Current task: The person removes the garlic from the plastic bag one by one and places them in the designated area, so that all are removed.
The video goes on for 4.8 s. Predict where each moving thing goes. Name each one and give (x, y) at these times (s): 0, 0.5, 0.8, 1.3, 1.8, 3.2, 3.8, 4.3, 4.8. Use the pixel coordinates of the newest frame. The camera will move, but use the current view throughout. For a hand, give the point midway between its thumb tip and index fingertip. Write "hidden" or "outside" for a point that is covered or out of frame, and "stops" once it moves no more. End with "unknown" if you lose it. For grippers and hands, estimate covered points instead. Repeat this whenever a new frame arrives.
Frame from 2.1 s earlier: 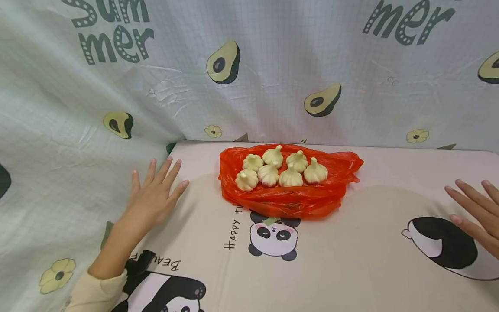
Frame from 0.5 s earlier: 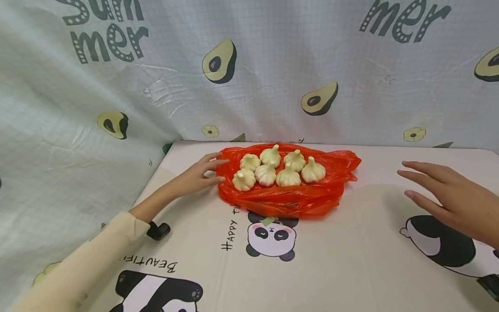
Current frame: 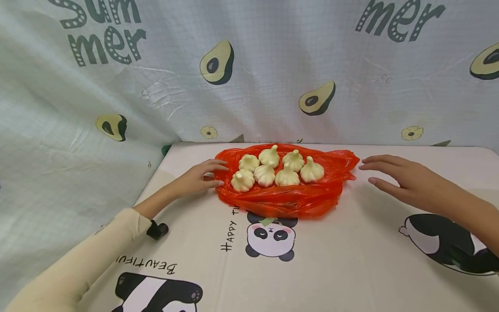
right hand: (362, 177) (350, 170) (346, 170) (344, 170) (333, 163) (308, 158) (306, 167) (305, 173) (307, 174)

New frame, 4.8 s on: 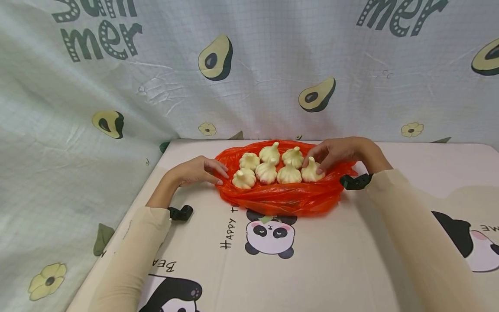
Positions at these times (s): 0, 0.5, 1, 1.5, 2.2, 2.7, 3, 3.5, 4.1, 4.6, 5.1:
white garlic bulb: (313, 172) (316, 166) (319, 168) (326, 169) (342, 169) (352, 168) (352, 159) (359, 149) (373, 147) (378, 147) (377, 153)
right hand: (307, 171) (310, 166) (314, 167) (321, 168) (339, 169) (348, 168) (348, 159) (357, 151) (369, 146) (374, 144) (372, 151)

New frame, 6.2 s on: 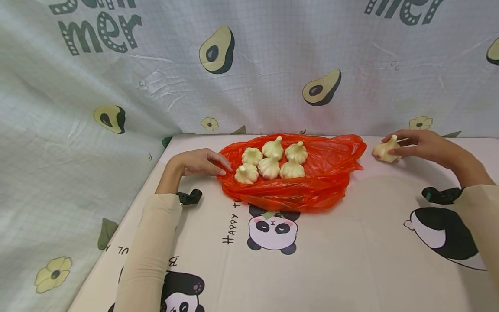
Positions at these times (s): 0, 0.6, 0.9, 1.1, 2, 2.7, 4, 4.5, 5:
right hand: (383, 148) (390, 139) (386, 136) (380, 139) (344, 159) (324, 168) (294, 162) (285, 172) (286, 181)

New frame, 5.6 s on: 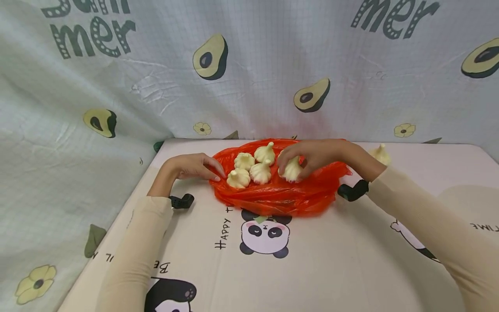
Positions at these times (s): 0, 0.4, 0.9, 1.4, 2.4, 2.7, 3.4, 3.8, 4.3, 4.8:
white garlic bulb: (292, 171) (297, 173) (298, 171) (301, 170) (316, 171) (322, 170) (341, 167) (351, 168) (359, 168) (366, 170)
right hand: (285, 179) (290, 180) (292, 177) (294, 176) (308, 176) (313, 176) (331, 172) (342, 173) (350, 174) (356, 176)

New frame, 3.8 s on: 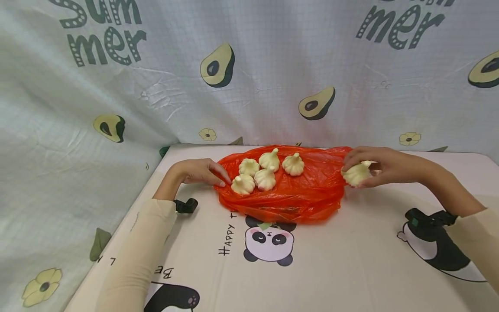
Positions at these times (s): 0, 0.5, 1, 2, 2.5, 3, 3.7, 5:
white garlic bulb: (356, 175) (364, 175) (371, 178) (407, 173) (416, 164) (417, 164) (412, 169) (412, 170)
right hand: (347, 180) (354, 181) (361, 183) (396, 176) (403, 165) (407, 165) (403, 171) (398, 159)

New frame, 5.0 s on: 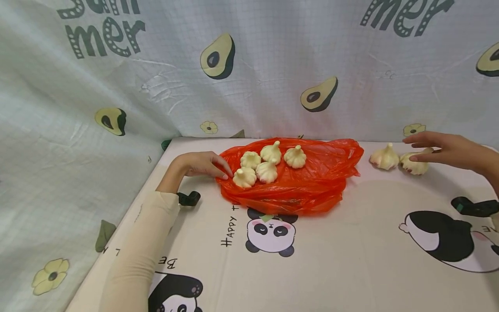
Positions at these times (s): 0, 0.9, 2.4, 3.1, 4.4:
right hand: (402, 151) (358, 152) (316, 162) (286, 162) (263, 167)

